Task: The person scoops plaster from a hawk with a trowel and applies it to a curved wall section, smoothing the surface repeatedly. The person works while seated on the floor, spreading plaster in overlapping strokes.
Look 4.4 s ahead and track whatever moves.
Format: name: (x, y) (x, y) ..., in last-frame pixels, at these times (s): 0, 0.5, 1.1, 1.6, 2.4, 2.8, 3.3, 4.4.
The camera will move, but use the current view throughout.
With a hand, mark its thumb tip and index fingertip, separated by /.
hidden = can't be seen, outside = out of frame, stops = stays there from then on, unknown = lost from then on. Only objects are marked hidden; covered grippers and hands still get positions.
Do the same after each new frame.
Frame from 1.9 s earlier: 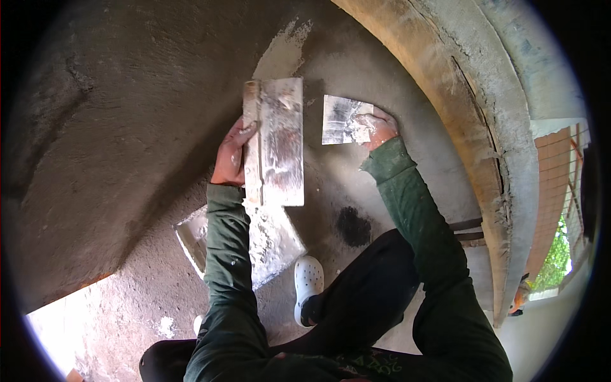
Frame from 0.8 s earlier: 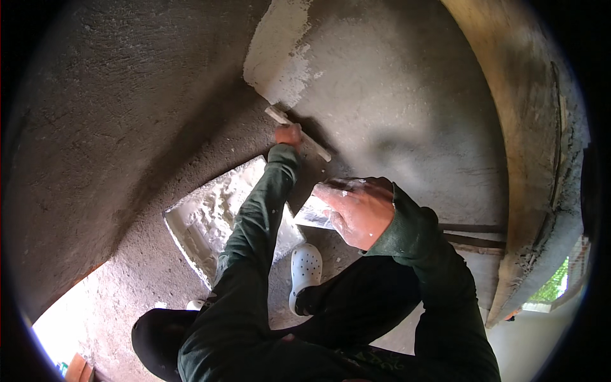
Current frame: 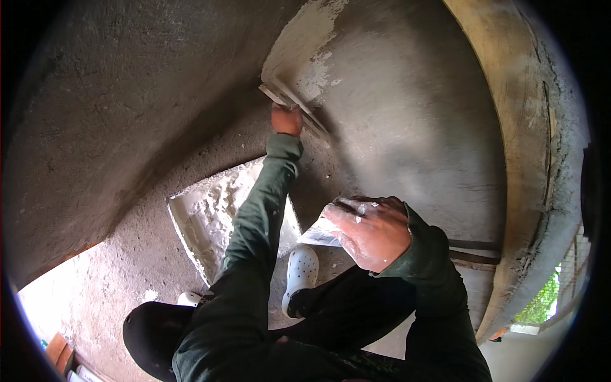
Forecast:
rectangular plastering trowel: (297, 112) (333, 87) (321, 74) (336, 52) (355, 29) (249, 124) (203, 148) (206, 178)
small flat metal scraper: (324, 232) (319, 237) (321, 236) (318, 234) (329, 233) (310, 207) hidden (282, 179)
left hand: (295, 102)/(285, 100) (336, 87)/(323, 79) (325, 67)/(307, 62) (344, 62)/(327, 52) (367, 27)/(345, 18) (241, 99)/(232, 84) (190, 129)/(187, 118) (175, 156)/(183, 144)
right hand: (341, 237)/(326, 214) (343, 238)/(327, 217) (341, 237)/(327, 219) (339, 233)/(328, 217) (351, 229)/(337, 210) (312, 202)/(308, 196) (235, 190)/(235, 180) (295, 174)/(286, 165)

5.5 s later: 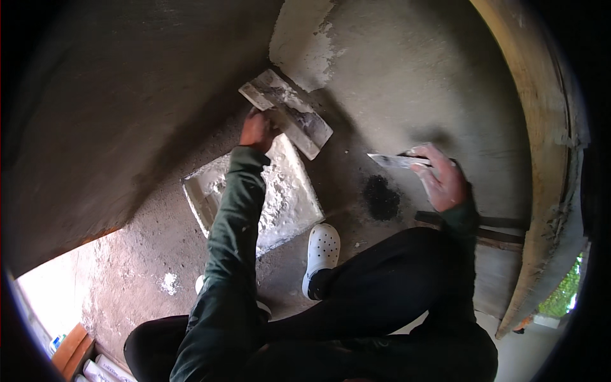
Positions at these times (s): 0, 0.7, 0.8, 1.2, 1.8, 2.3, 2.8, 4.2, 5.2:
rectangular plastering trowel: (285, 113) (312, 113) (316, 111) (347, 87) (311, 113) (319, 112) (369, 78) (208, 148) (220, 158)
small flat metal scraper: (398, 161) (354, 207) (352, 207) (357, 229) (356, 238) (359, 240) (354, 243) (267, 166) (294, 166)
left hand: (275, 114)/(276, 106) (307, 114)/(305, 110) (312, 110)/(310, 107) (339, 76)/(330, 76) (308, 108)/(301, 100) (311, 107)/(304, 103) (368, 66)/(346, 62) (188, 134)/(192, 130) (198, 142)/(205, 137)
right hand: (416, 163)/(412, 153) (384, 200)/(370, 196) (381, 200)/(368, 196) (381, 222)/(363, 212) (371, 228)/(362, 218) (375, 234)/(363, 222) (369, 235)/(359, 224) (269, 172)/(265, 164) (297, 163)/(289, 158)

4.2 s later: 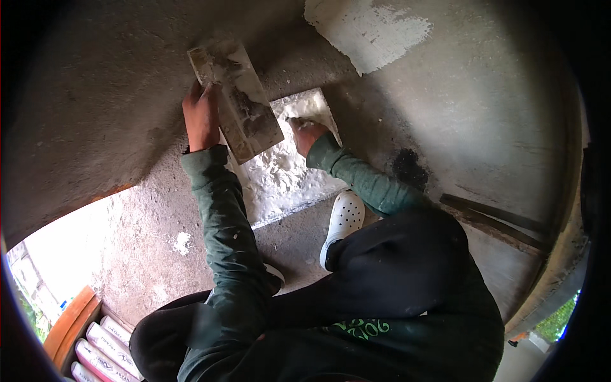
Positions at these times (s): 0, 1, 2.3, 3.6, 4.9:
rectangular plastering trowel: (235, 99) (247, 111) (315, 77) (401, 76) (431, 23)
small flat metal scraper: (295, 125) (325, 127) (456, 116) (411, 200) (393, 212)
left hand: (213, 83)/(218, 80) (224, 92)/(232, 88) (308, 76)/(313, 67) (404, 68)/(398, 68) (444, 30)/(415, 12)
right hand: (297, 132)/(293, 123) (329, 124)/(320, 118) (476, 130)/(472, 116) (438, 196)/(434, 188) (423, 203)/(419, 197)

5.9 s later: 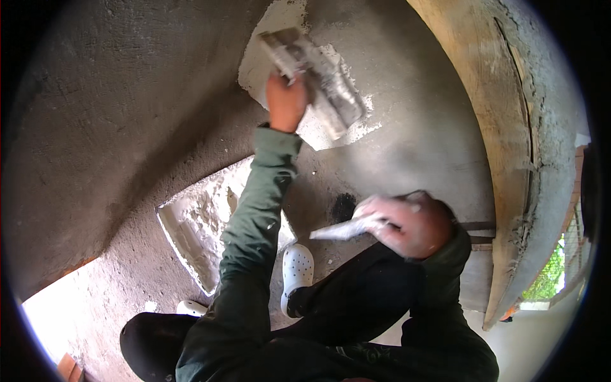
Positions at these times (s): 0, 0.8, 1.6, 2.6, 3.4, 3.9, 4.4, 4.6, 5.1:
rectangular plastering trowel: (313, 81) (322, 138) (321, 167) (325, 167) (329, 131) (356, 111) (290, 53) (365, 60) (301, 118)
small flat metal scraper: (345, 228) (345, 117) (378, 174) (362, 266) (373, 268) (364, 273) (360, 268) (357, 264) (352, 150)
left hand: (305, 71)/(300, 63) (307, 124)/(311, 107) (308, 151)/(315, 144) (325, 159)/(320, 157) (325, 133)/(321, 129) (358, 103)/(341, 90) (312, 64)/(294, 49) (371, 86)/(357, 54) (274, 97)/(284, 90)
right hand: (377, 225)/(368, 214) (357, 151)/(346, 136) (387, 171)/(381, 163) (371, 271)/(365, 261) (392, 270)/(384, 259) (384, 276)/(375, 262) (377, 269)/(373, 256) (375, 264)/(369, 252) (383, 177)/(371, 161)

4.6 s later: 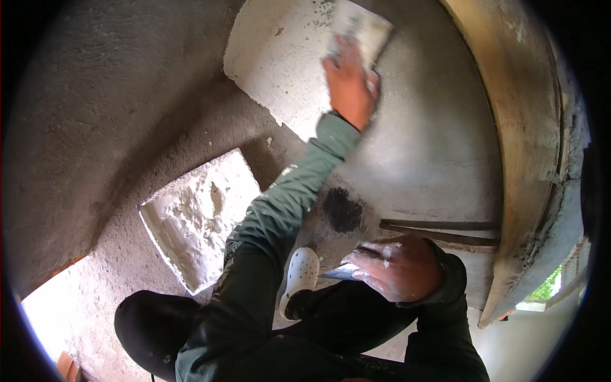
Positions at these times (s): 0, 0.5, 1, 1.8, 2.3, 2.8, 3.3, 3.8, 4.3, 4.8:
rectangular plastering trowel: (355, 43) (283, 108) (243, 124) (230, 68) outside (276, 0) (285, 9) (278, 23) (350, 78) (169, 125)
small flat metal scraper: (341, 272) (335, 144) (305, 40) (332, 117) (336, 141) (350, 146) (363, 147) (360, 159) (361, 182) (262, 180)
left hand: (363, 72)/(347, 37) (253, 86)/(265, 78) (216, 116)/(232, 87) (222, 63)/(220, 41) (264, 15)/outside (288, 14)/outside (297, 14)/outside (287, 55)/(279, 20) (346, 111)/(343, 73) (163, 90)/(161, 63)
right hand: (361, 273)/(355, 259) (371, 176)/(357, 157) (339, 98)/(319, 63) (350, 109)/(342, 98) (356, 133)/(351, 129) (367, 140)/(364, 136) (380, 141)/(374, 131) (382, 153)/(378, 146) (383, 177)/(378, 169) (259, 175)/(254, 167)

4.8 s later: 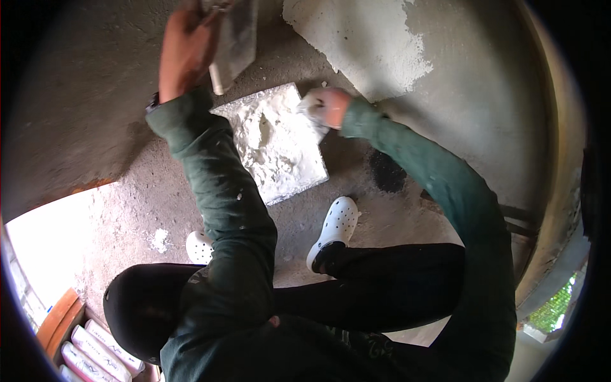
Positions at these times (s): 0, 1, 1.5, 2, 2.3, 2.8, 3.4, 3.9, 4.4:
rectangular plastering trowel: (232, 33) (189, 100) (180, 112) (169, 119) (169, 121) (192, 106) (213, 109) (196, 132) (239, 64)
small flat metal scraper: (313, 117) (250, 145) (235, 151) (222, 167) (226, 173) (275, 109) outside (247, 71) (318, 109)
left hand: outside (175, 82)/(175, 75) (163, 99)/(163, 87) (148, 103)/(151, 96) (147, 104)/(150, 98) (161, 88)/(165, 82) (163, 106)/(176, 81) (151, 107)/(168, 85) (204, 56)/(213, 30)
right hand: (311, 111)/(306, 104) (252, 137)/(254, 129) (233, 158)/(237, 148) (220, 166)/(224, 158) (223, 169)/(223, 165) (273, 102)/(270, 103) (328, 3)/outside (283, 89)/(276, 81) (320, 120)/(314, 110)

